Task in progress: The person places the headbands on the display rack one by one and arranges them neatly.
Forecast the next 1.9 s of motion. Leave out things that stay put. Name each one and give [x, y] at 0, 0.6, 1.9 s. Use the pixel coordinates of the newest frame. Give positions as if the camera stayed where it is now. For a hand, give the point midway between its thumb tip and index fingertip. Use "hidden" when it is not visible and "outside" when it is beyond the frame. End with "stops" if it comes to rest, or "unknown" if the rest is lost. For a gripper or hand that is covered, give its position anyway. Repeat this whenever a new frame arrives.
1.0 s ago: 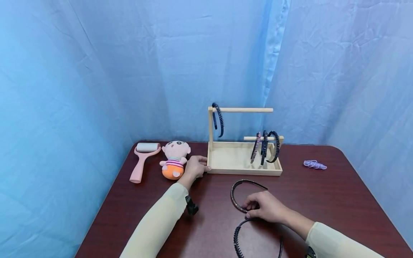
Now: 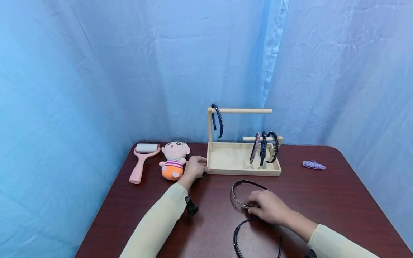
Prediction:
brown rhinestone headband: [237, 200] [254, 174] [274, 112]
right hand: [250, 207] [265, 183] [277, 122]

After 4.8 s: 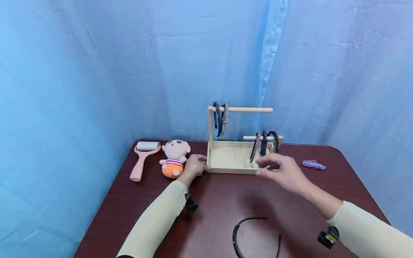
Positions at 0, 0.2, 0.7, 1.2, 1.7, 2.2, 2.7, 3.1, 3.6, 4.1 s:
black toothed headband: [234, 239] [234, 239] [234, 239] [234, 239] [234, 239] [235, 240] [235, 237] [238, 230] [259, 190] [284, 135]
right hand: [258, 167] [264, 191] [261, 240] [255, 255] [253, 257] outside outside [253, 249] [268, 203] [290, 153]

